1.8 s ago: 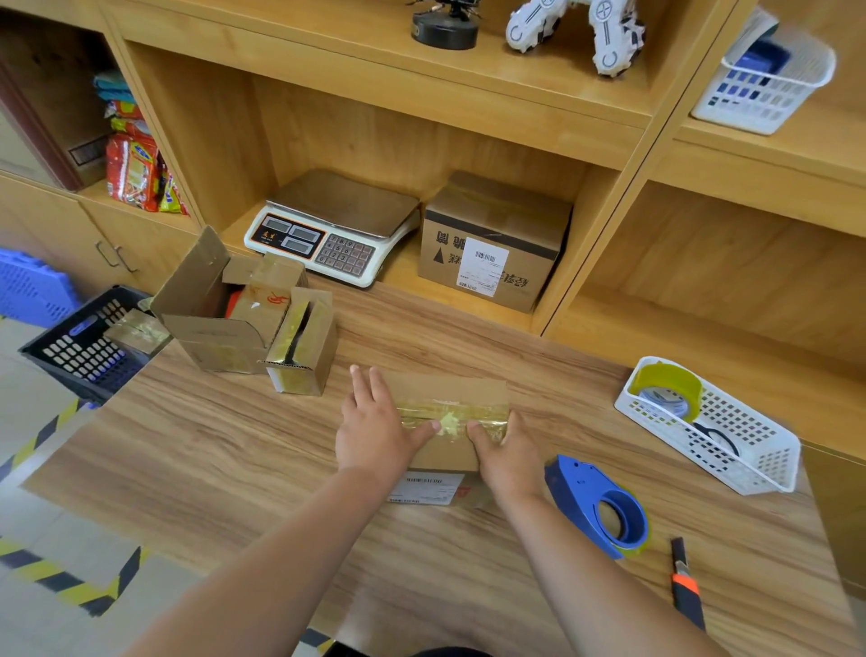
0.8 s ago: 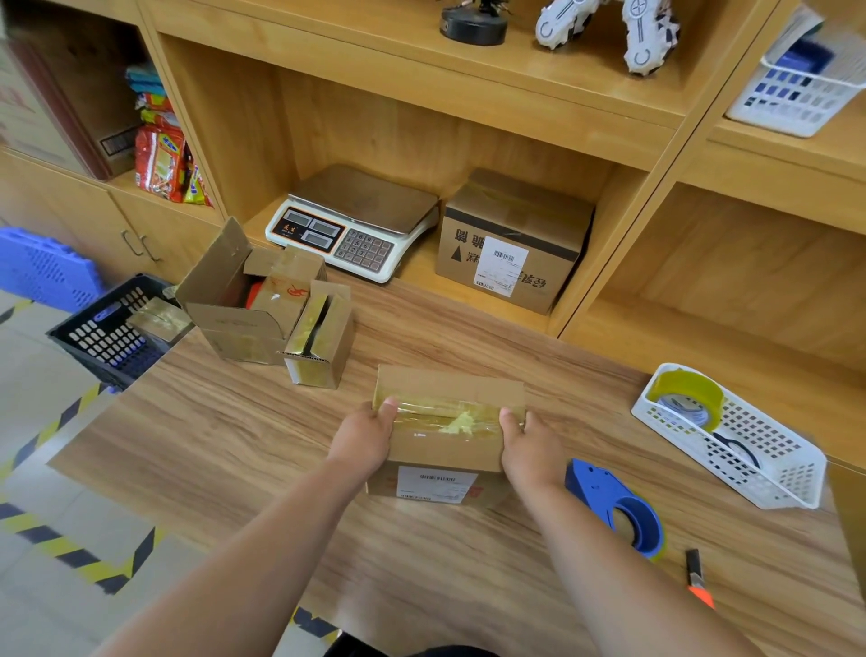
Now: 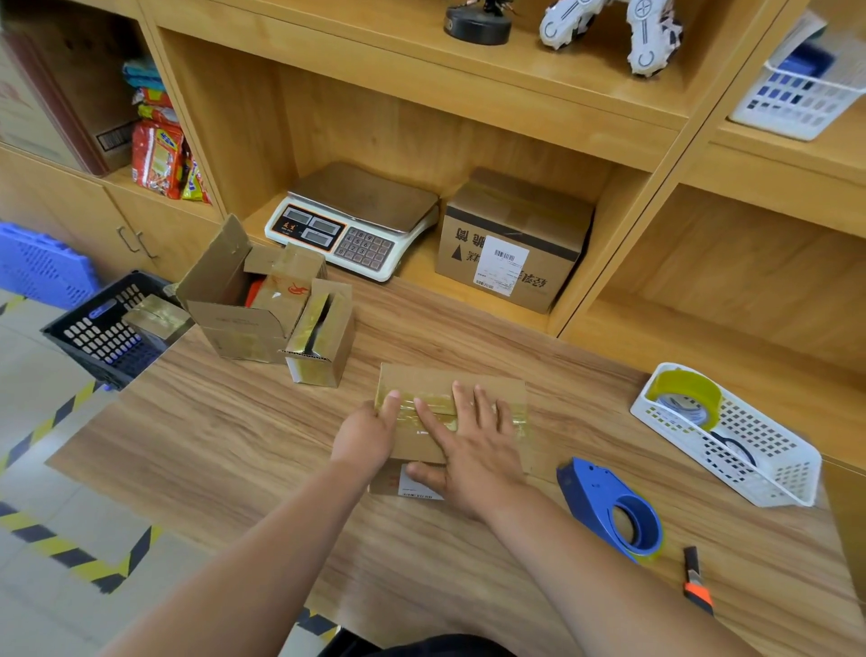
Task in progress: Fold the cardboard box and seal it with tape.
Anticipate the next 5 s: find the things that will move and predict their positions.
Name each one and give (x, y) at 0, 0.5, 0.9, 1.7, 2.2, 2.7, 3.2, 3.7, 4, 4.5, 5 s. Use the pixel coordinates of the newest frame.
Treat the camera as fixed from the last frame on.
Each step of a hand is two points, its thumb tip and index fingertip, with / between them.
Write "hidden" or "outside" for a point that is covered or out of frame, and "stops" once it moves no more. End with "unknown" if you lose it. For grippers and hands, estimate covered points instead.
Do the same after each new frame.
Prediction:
taped cardboard box with white label: (444, 431) (442, 431) (450, 433) (446, 403) (435, 435) (425, 446) stops
left hand: (391, 391)/(381, 415) (386, 394)/(377, 409) (380, 391)/(380, 406) (388, 423)/(345, 376) (443, 399)/(398, 339) (429, 472)/(413, 365) (422, 490)/(440, 354) (417, 477)/(462, 363) (421, 467)/(469, 355) (460, 418)/(479, 359) (470, 374)/(474, 364)
right hand: (404, 463)/(418, 395) (459, 450)/(454, 400) (509, 439)/(526, 431) (506, 364)/(513, 338) (441, 430)/(442, 385) (420, 460)/(482, 357) (431, 423)/(471, 360) (428, 444)/(479, 358) (428, 442)/(473, 354) (453, 399)/(470, 362) (434, 419)/(472, 363)

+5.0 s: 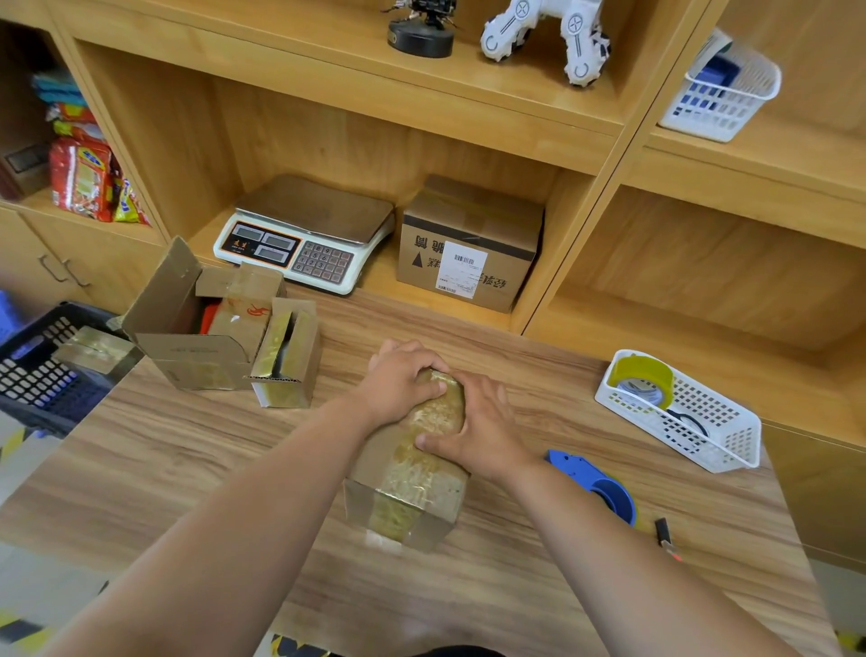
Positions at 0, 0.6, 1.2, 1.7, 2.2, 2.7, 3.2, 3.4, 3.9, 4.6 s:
taped cardboard box with white label: (410, 463) (417, 456) (417, 456) (417, 456) (409, 457) (412, 456) (416, 455) (418, 456) (455, 440) (452, 440)
left hand: (447, 381)/(450, 371) (431, 356)/(446, 365) (444, 371)/(441, 376) (427, 359)/(432, 370) (428, 359)/(437, 371) (427, 356)/(437, 371) (442, 365)/(439, 376) (437, 364)/(438, 375) (458, 354)/(466, 363) (444, 413)/(430, 386)
right hand: (417, 430)/(447, 369) (450, 376)/(451, 383) (452, 379)/(449, 381) (439, 373)/(457, 381) (399, 442)/(460, 369) (395, 432)/(449, 380) (467, 372)/(459, 381) (471, 377)/(463, 386) (488, 371)/(485, 376) (467, 437)/(471, 439)

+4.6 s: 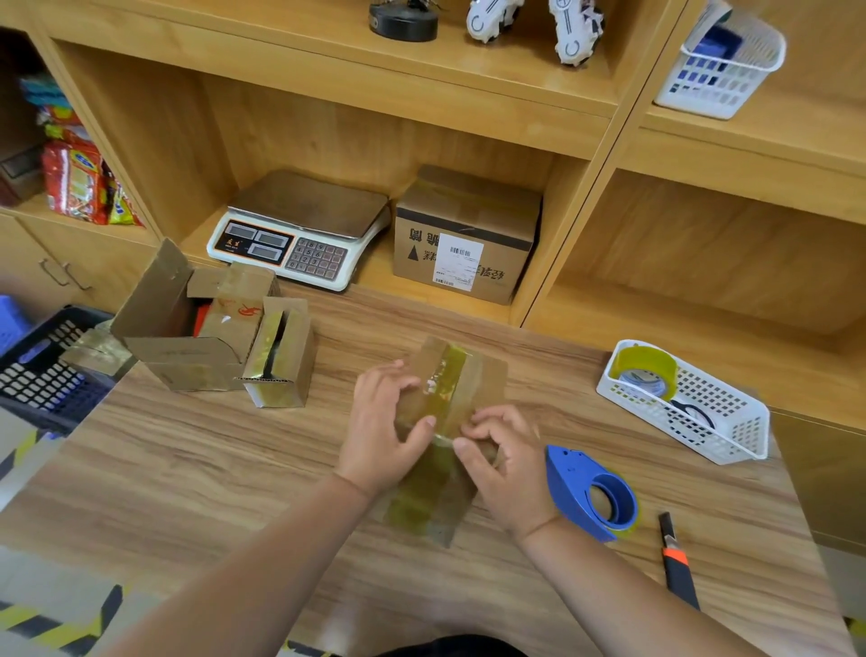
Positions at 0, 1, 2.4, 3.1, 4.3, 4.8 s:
taped cardboard box with white label: (440, 440) (435, 445) (454, 459) (443, 455) (434, 458) (427, 458)
left hand: (431, 413)/(418, 386) (412, 441)/(412, 387) (434, 418)/(409, 372) (419, 429)/(366, 402) (375, 414)/(377, 420) (425, 476)/(424, 399)
right hand: (455, 438)/(460, 440) (463, 402)/(499, 364) (523, 421)/(519, 444) (469, 441)/(509, 448) (518, 443)/(507, 470) (445, 456)/(461, 436)

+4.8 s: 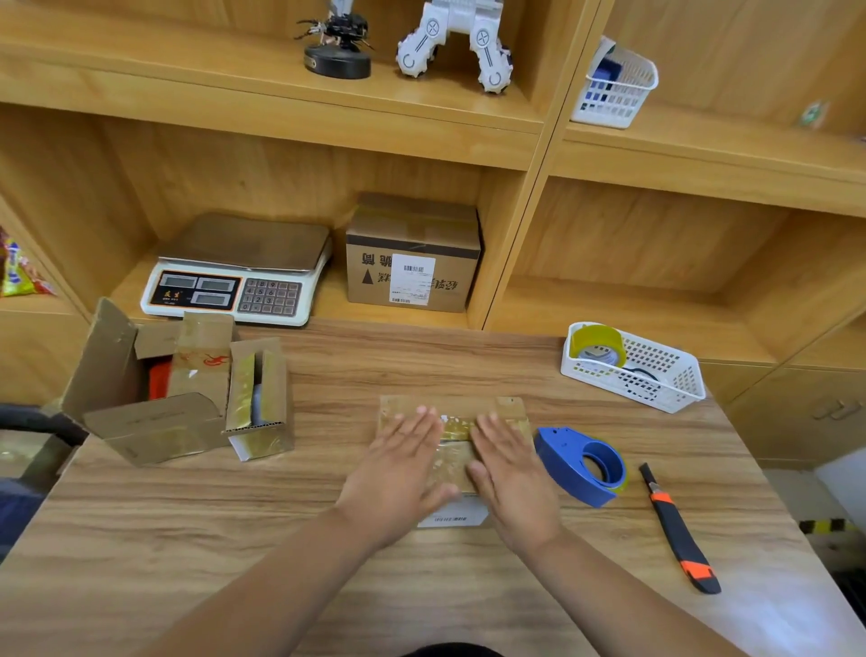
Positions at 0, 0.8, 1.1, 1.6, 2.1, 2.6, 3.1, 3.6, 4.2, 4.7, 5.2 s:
left hand: (457, 474)/(438, 403) (433, 541)/(437, 471) (437, 530)/(431, 461) (420, 495)/(407, 464) (403, 412)/(376, 385) (389, 395)/(387, 417) (387, 396)/(400, 392) (401, 464)/(380, 435) (366, 471)/(383, 462) (382, 469)/(388, 454) (485, 464)/(457, 411)
right hand: (470, 451)/(475, 431) (499, 486)/(506, 434) (498, 499)/(512, 428) (497, 496)/(507, 426) (518, 427)/(528, 392) (512, 401)/(507, 401) (512, 395)/(510, 404) (523, 400)/(514, 407) (534, 417)/(521, 413) (527, 405)/(515, 404) (521, 419)/(521, 402)

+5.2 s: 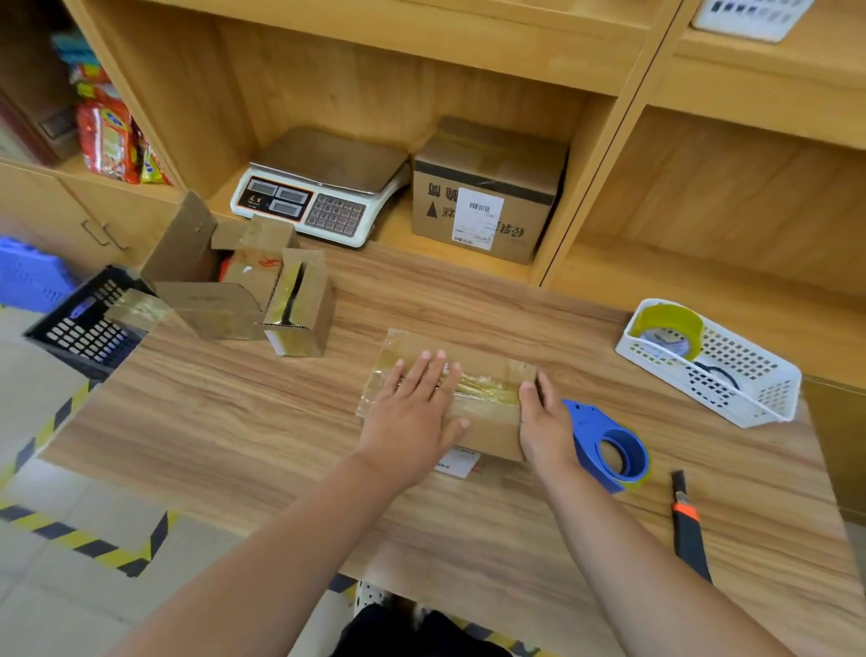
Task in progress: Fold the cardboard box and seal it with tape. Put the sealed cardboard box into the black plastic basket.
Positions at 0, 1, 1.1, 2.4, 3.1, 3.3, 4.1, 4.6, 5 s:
taped cardboard box with white label: (453, 402) (453, 411) (450, 414) outside outside outside outside outside (51, 301)
left hand: (465, 412)/(454, 356) (408, 409)/(381, 384) (405, 423)/(386, 392) outside outside outside outside outside (29, 298)/(43, 299)
right hand: (525, 381)/(537, 367) (517, 427)/(514, 406) (479, 445)/(507, 404) outside outside outside outside (37, 296)/(32, 293) (82, 323)/(80, 323)

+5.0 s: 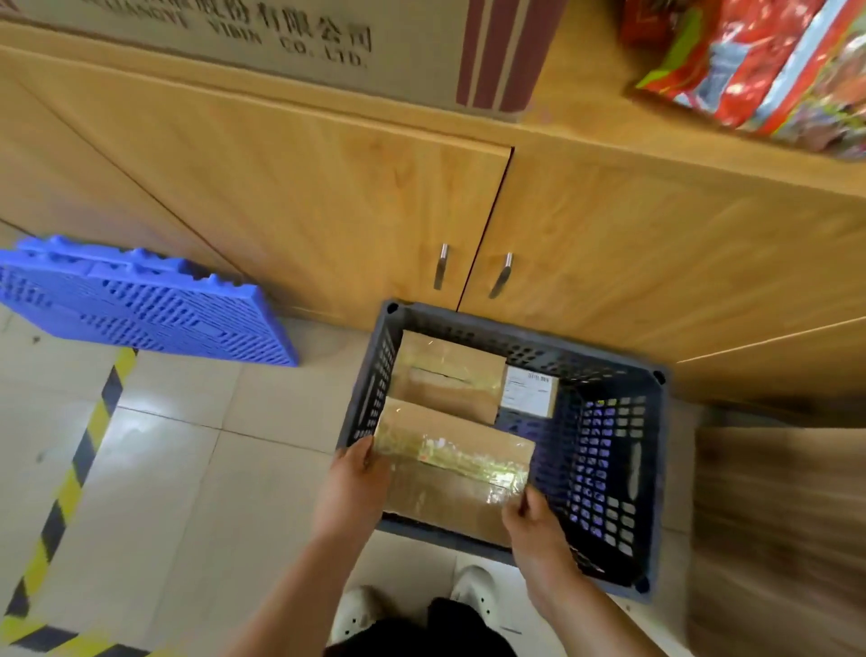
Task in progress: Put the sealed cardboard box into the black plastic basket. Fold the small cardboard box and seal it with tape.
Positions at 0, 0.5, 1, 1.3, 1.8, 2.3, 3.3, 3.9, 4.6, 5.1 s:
taped cardboard box with white label: (449, 471) (434, 449) (432, 446) (447, 462) (447, 462) (447, 462) hidden hidden hidden hidden
left hand: (381, 459)/(393, 448) (421, 452)/(396, 416) (420, 454)/(401, 418) (424, 466)/(420, 433) (539, 564)/(544, 441) unknown
right hand: (507, 499)/(506, 500) (476, 481)/(478, 458) (475, 479)/(480, 451) (494, 476)/(492, 451) (685, 603)/(630, 547) unknown

